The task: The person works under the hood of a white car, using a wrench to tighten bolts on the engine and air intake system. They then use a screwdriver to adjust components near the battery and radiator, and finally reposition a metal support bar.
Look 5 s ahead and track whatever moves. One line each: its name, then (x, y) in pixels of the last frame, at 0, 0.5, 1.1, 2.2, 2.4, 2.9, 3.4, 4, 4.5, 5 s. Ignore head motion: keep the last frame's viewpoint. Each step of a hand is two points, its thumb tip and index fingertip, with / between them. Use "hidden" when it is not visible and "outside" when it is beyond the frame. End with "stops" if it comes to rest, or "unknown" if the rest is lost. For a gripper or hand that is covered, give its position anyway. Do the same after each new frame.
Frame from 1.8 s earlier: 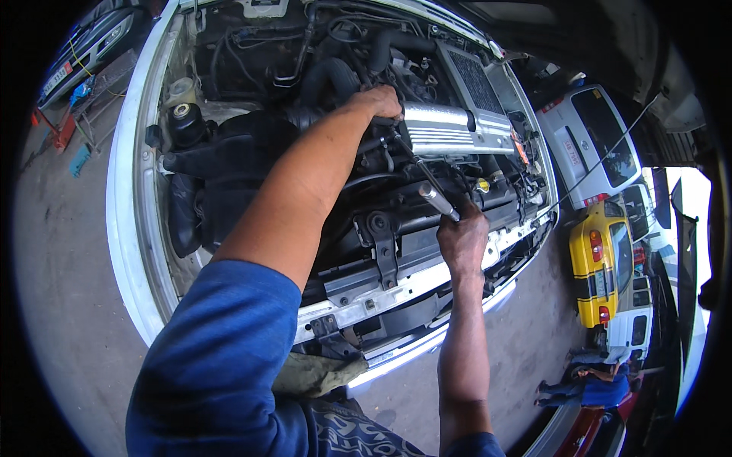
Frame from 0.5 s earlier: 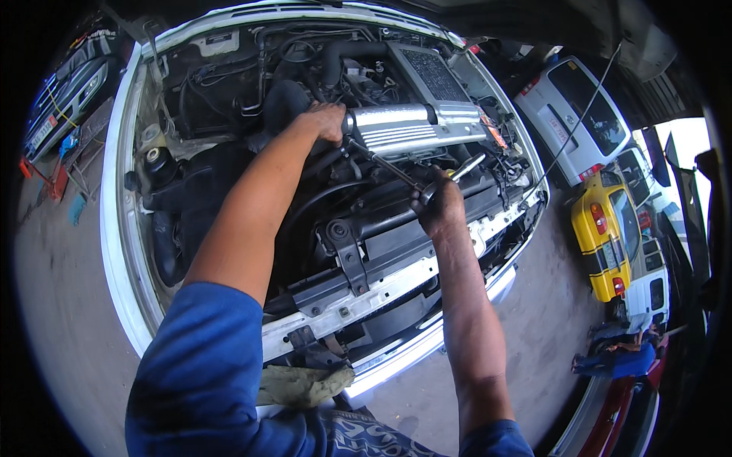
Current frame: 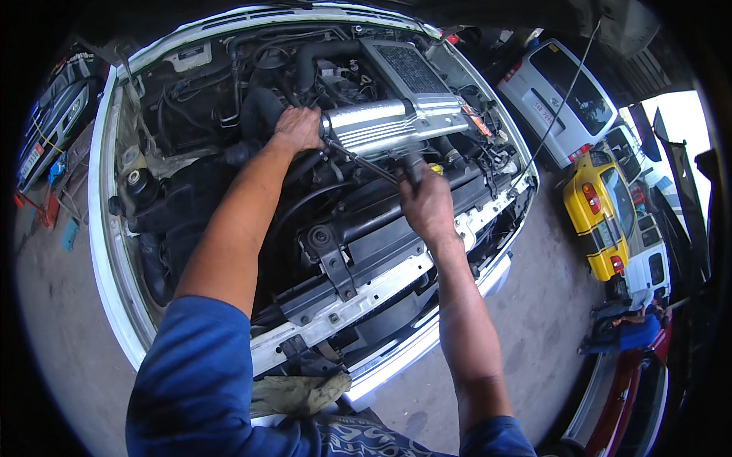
chrome ratchet wrench with long extension bar: (408, 183) (365, 194) (381, 197) (406, 216) (397, 210) (406, 216) (407, 212) (406, 211) (394, 204) (388, 211)
right hand: (401, 176)/(404, 166) (368, 200)/(365, 182) (388, 199)/(390, 183) (401, 201)/(403, 194) (390, 199)/(396, 180) (407, 186)/(403, 185) (417, 184)/(410, 191) (394, 202)/(399, 197) (393, 199)/(397, 196) (385, 215)/(386, 200)

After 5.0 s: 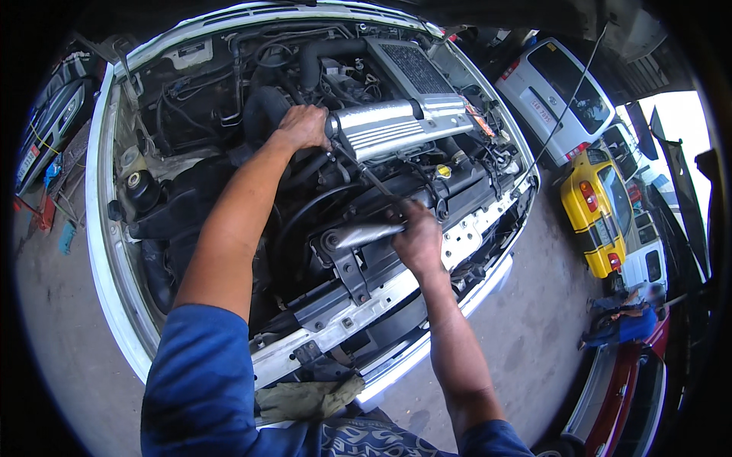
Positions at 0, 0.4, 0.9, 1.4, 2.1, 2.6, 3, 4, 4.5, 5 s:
chrome ratchet wrench with long extension bar: (399, 214) (398, 214) (405, 221) (408, 218) (395, 198) (410, 219) (395, 205) (403, 197) (393, 204) (389, 200)
left hand: (326, 148)/(319, 118) (326, 146)/(319, 120) (326, 146)/(319, 119) (325, 147)/(319, 120) (323, 145)/(320, 120) (323, 143)/(318, 119) (323, 143)/(318, 119) (322, 140)/(316, 117) (321, 143)/(317, 116) (326, 149)/(326, 104)
right hand: (396, 218)/(397, 202) (403, 205)/(402, 201) (402, 203)/(399, 205) (422, 189)/(409, 196) (396, 206)/(389, 193) (407, 193)/(398, 202) (393, 220)/(380, 205) (399, 193)/(399, 174) (396, 217)/(378, 200) (389, 206)/(384, 191)

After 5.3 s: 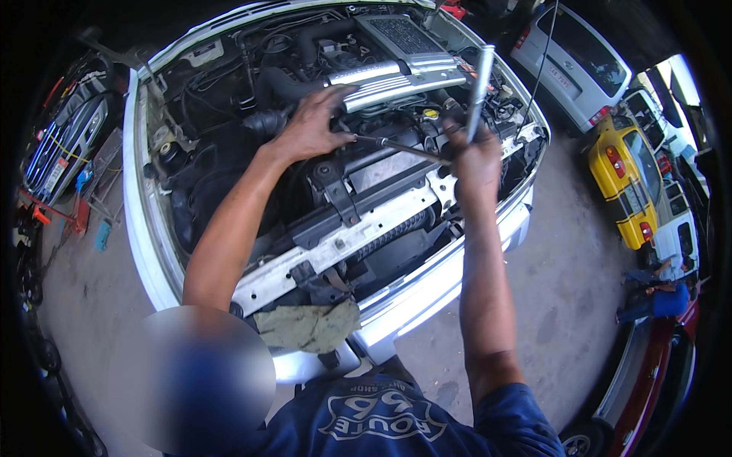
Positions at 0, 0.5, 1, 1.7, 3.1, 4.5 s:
chrome ratchet wrench with long extension bar: (453, 160) (508, 116) (545, 66) (488, 51) (467, 60) (440, 63)
left hand: (349, 136)/(350, 88) (471, 162)/(449, 140) (549, 87)/(536, 78) (484, 75)/(469, 76) (461, 85)/(448, 94) (505, 70)/(488, 39)
right hand: (447, 123)/(444, 126) (533, 73)/(508, 71) (582, 85)/(576, 65) (519, 68)/(515, 55) (530, 95)/(520, 65) (373, 25)/(354, 25)

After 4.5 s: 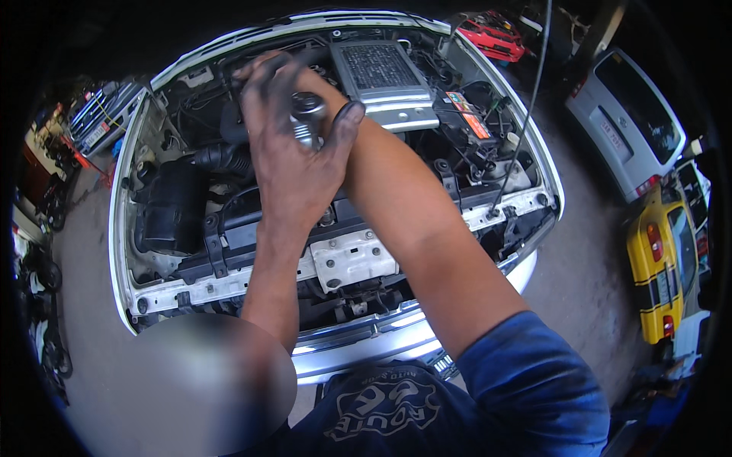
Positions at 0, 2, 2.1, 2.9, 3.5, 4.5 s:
chrome ratchet wrench with long extension bar: (305, 111) (311, 124) (308, 121) (348, 103) (311, 125) (359, 113)
left hand: (360, 111)/(307, 69) (292, 85)/(321, 99) (292, 85)/(321, 98) (301, 111)/(345, 127) (276, 105)/(321, 113) (308, 110)/(342, 139)
right hand: (257, 70)/(246, 71) (362, 238)/(374, 192) (349, 247)/(363, 205) (299, 66)/(319, 56) (438, 245)/(397, 201) (479, 132)/(485, 132)

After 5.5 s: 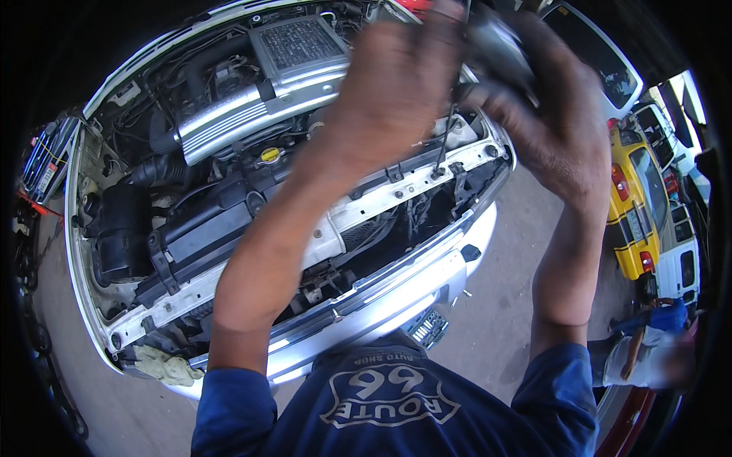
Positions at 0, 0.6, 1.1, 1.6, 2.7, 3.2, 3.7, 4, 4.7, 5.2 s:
chrome ratchet wrench with long extension bar: (486, 40) (545, 52) (442, 42) (440, 43) (441, 49) (449, 49) (445, 48) (450, 47) (459, 52) (465, 52)
left hand: (454, 52)/(437, 50) (408, 138)/(410, 124) (412, 145)/(406, 131) (414, 138)/(403, 129) (441, 68)/(436, 74) (446, 74)/(435, 81) (443, 70)/(432, 82) (446, 71)/(431, 89) (429, 110)/(422, 109) (426, 128)/(421, 122)
right hand: (468, 104)/(482, 17) (540, 58)/(547, 39) (454, 54)/(447, 30) (454, 58)/(438, 33) (483, 66)/(473, 49) (465, 45)/(454, 31) (459, 52)/(453, 41) (461, 48)/(446, 34) (470, 65)/(461, 48) (469, 63)/(461, 49)

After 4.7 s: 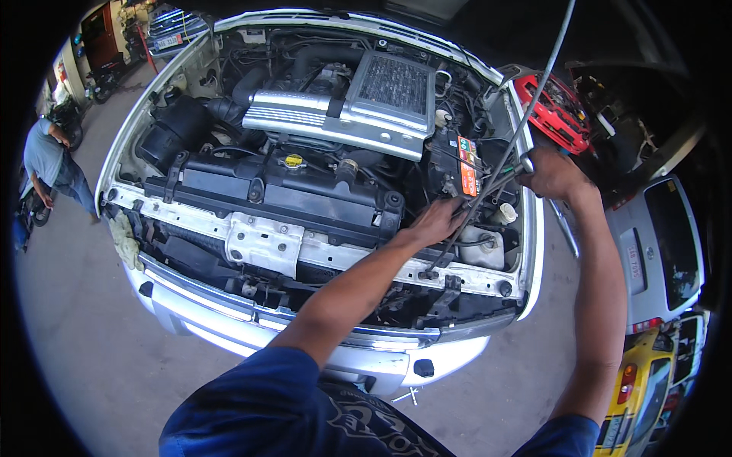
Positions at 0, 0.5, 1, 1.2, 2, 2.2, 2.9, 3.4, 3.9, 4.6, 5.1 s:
chrome ratchet wrench with long extension bar: (527, 167) (531, 169) (540, 173) (532, 162) (542, 161) (551, 183) (545, 168) (516, 162) (500, 149) (459, 170) (490, 133)
left hand: (467, 211)/(462, 207) (455, 228)/(455, 219) (456, 230)/(455, 225) (455, 230)/(454, 226) (458, 236)/(462, 224) (460, 236)/(464, 222) (458, 236)/(466, 221) (453, 229)/(452, 221) (445, 223)/(442, 215) (434, 214)/(425, 205) (436, 217)/(427, 213)
right hand: (527, 184)/(530, 163) (525, 180)/(527, 162) (525, 167)/(514, 151) (533, 174)/(531, 162) (535, 175)/(538, 159) (538, 176)/(537, 159) (532, 166)/(531, 153) (515, 164)/(509, 147) (517, 161)/(515, 154) (504, 149)/(495, 138) (496, 157)/(505, 140)

